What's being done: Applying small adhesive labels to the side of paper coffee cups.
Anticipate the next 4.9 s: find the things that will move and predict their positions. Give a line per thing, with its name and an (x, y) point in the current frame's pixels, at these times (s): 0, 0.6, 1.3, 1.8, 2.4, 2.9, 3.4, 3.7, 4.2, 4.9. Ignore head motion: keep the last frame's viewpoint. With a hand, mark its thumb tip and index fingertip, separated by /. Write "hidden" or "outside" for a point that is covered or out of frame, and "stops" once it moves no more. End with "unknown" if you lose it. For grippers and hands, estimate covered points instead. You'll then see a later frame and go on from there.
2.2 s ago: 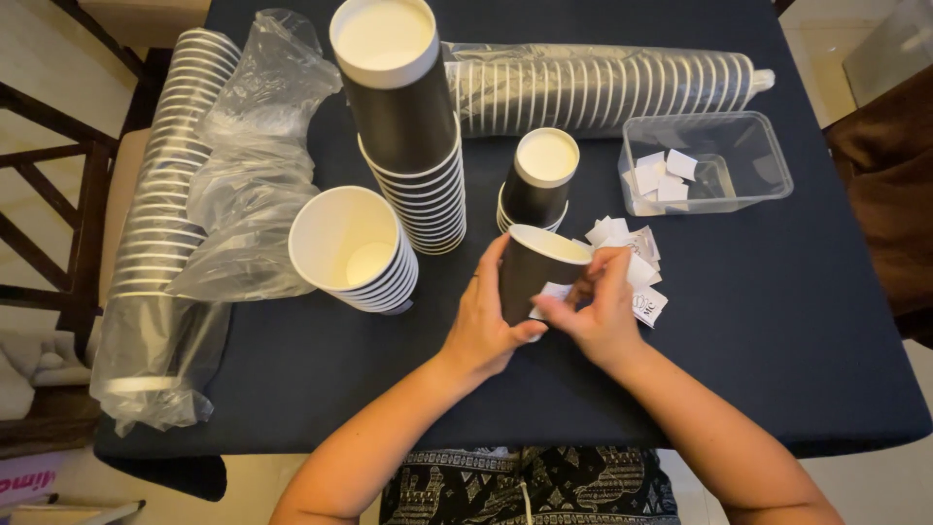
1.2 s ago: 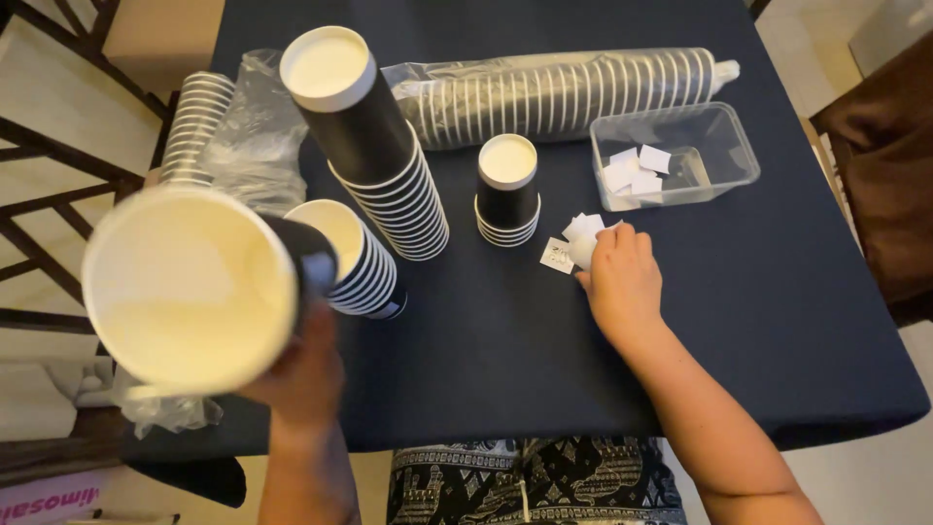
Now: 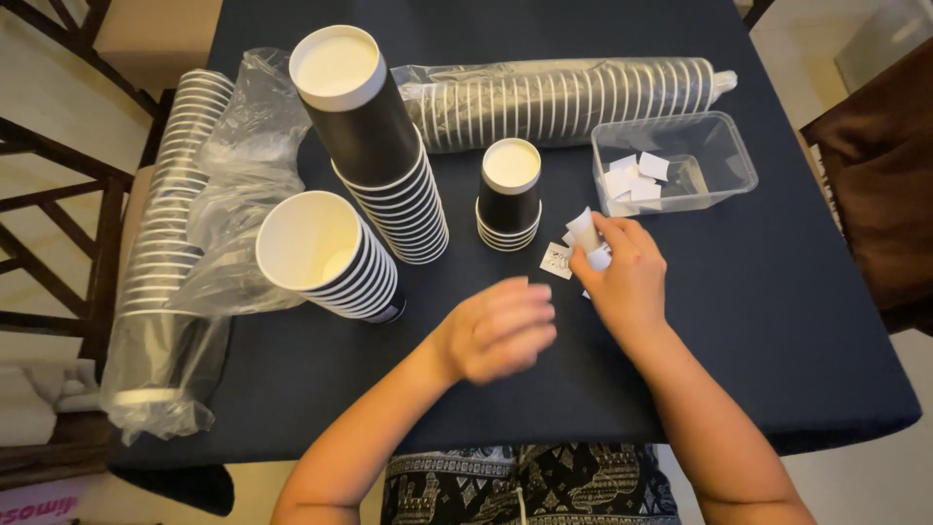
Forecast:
white MC logo label: (598, 258) (527, 272) (526, 274) (537, 250) (508, 269) (499, 270) stops
white MC logo label: hidden (516, 272) (495, 279) (494, 283) (489, 297) stops
left hand: (543, 356)/(555, 336) (529, 290)/(512, 244) (530, 294)/(516, 247) (520, 298)/(510, 250) (503, 271)/(493, 273) (512, 277)/(500, 251) stops
right hand: (582, 249)/(596, 218) (531, 280)/(522, 272) (536, 281)/(536, 264) (548, 262)/(557, 237) (524, 280)/(530, 263) (528, 278)/(525, 272) stops

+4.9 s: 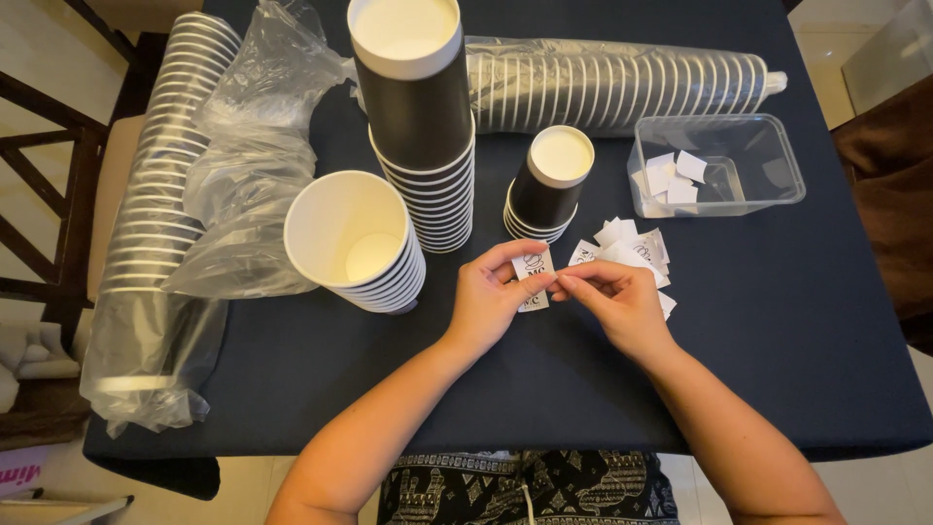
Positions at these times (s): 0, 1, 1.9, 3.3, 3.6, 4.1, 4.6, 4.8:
black paper cup: (553, 174) (553, 174) (553, 174) (593, 222) (544, 258) (550, 280) stops
white MC logo label: (534, 265) (548, 265) (563, 259) (598, 344) (529, 365) (569, 280) (562, 292) (560, 293)
left hand: (553, 279)/(539, 245) (538, 262)/(537, 263) (558, 288)/(542, 266) (518, 253)/(543, 225) (520, 253)/(551, 264) (521, 268)/(526, 245) (532, 277)/(538, 251) (532, 280)/(540, 252)
right hand: (561, 279)/(555, 273) (566, 281)/(569, 276) (575, 273)/(572, 275) (588, 312)/(572, 240) (525, 378)/(522, 340) (587, 268)/(589, 287) (576, 276)/(581, 302) (575, 277)/(581, 305)

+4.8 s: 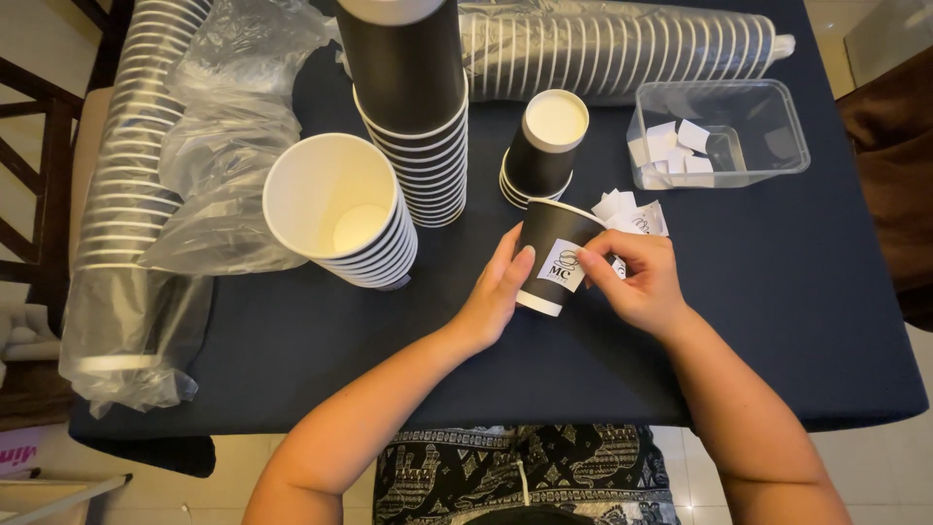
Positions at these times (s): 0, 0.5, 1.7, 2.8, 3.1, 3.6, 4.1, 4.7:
black paper cup: (555, 257) (555, 257) (553, 257) (547, 249) (551, 252) (557, 250) (527, 337) (255, 174)
white MC logo label: (563, 264) (564, 262) (568, 263) (551, 247) (556, 255) (568, 272) hidden hidden
left hand: (533, 251)/(540, 223) (549, 259)/(538, 223) (521, 255)/(523, 217) (512, 235)/(530, 222) (513, 245)/(526, 221) (529, 256)/(526, 198) (486, 320)/(454, 313) (361, 210)/(138, 230)
right hand: (579, 247)/(584, 276) (577, 248)/(586, 274) (547, 259)/(600, 263) (546, 269)/(593, 264) (565, 243)/(594, 260) (634, 216)/(625, 249) (543, 273)/(533, 242) (531, 289)/(523, 269)

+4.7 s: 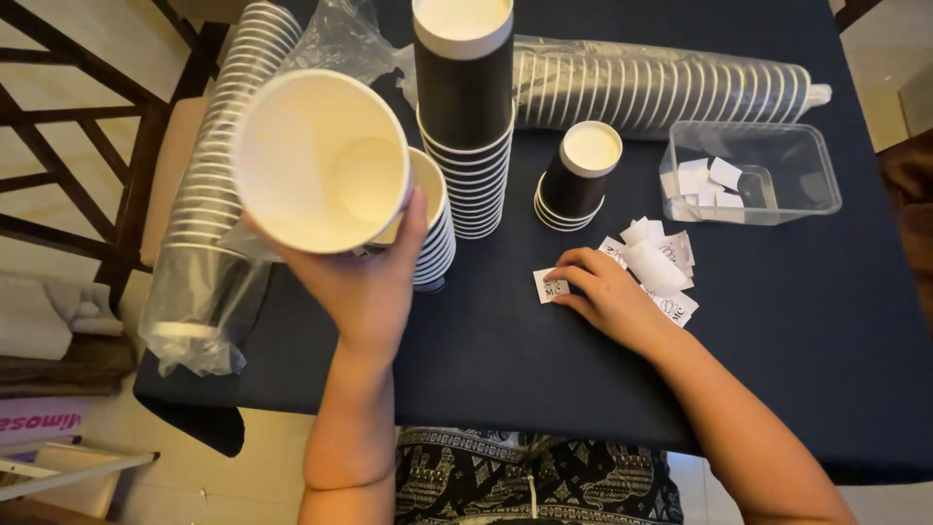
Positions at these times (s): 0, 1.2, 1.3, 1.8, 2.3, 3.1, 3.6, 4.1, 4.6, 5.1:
black paper cup: (327, 168) (386, 185) stops
white MC logo label: (551, 284) (567, 235) (566, 232) (566, 231) (566, 230) (567, 231) (567, 232) (574, 234) (572, 245) (584, 249)
left hand: (416, 200)/(245, 195) (577, 251)/(578, 229) (574, 249)/(577, 222) (577, 248)/(576, 219) (578, 245)/(577, 215) (577, 247)/(576, 216) (579, 247)/(578, 216) (595, 257)/(590, 240) (586, 257)/(587, 242) (583, 249)/(585, 247)
right hand: (556, 296)/(550, 277) (581, 256)/(582, 245) (583, 253)/(582, 246) (585, 255)/(581, 249) (586, 254)/(582, 250) (586, 254)/(581, 251) (587, 254)/(581, 250) (585, 257)/(581, 252) stops

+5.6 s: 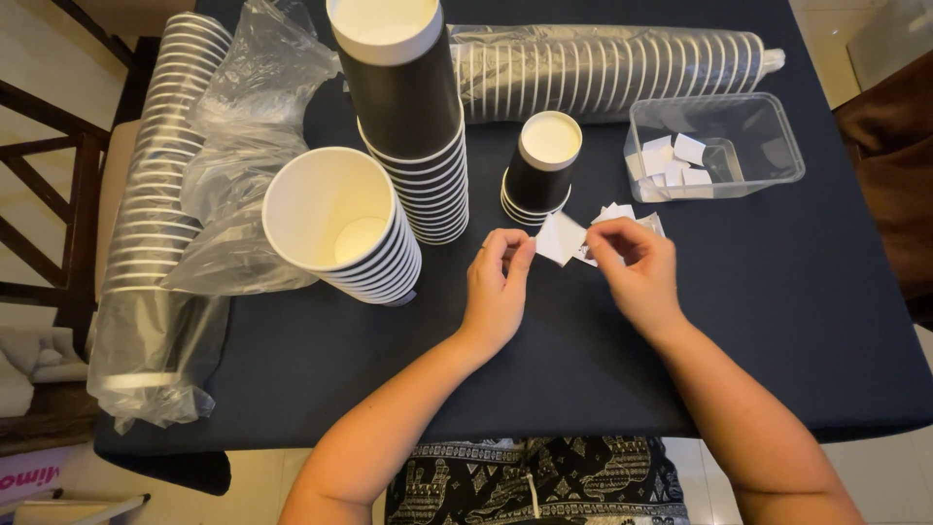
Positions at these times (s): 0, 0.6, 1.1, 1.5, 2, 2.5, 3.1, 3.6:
black paper cup: (545, 159) (545, 159) (545, 159) (545, 159) (537, 164) (542, 218) (612, 158) (587, 236)
short stack of black paper cups: (536, 195) (536, 195) (536, 195) (536, 195) (521, 213) (518, 239) (526, 196) (522, 192)
white MC logo label: (554, 238) (542, 234) (559, 251) (595, 203) (582, 85) (577, 154) (747, 97) (656, 333)
white label backing paper: (570, 238) (647, 185) hidden hidden hidden hidden hidden hidden
left hand: (528, 241)/(529, 248) (527, 238)/(525, 248) (564, 268)/(554, 271) (565, 279)/(555, 256) (545, 259)/(505, 212) (548, 270)/(513, 194) (535, 234)/(489, 178) (530, 274)/(557, 246)
right hand: (589, 237)/(586, 237) (653, 192)/(653, 172) (574, 246)/(568, 249) (600, 218)/(606, 203) (503, 170)/(604, 91) (512, 232)/(600, 143) (612, 157)/(766, 105) (554, 288)/(669, 317)

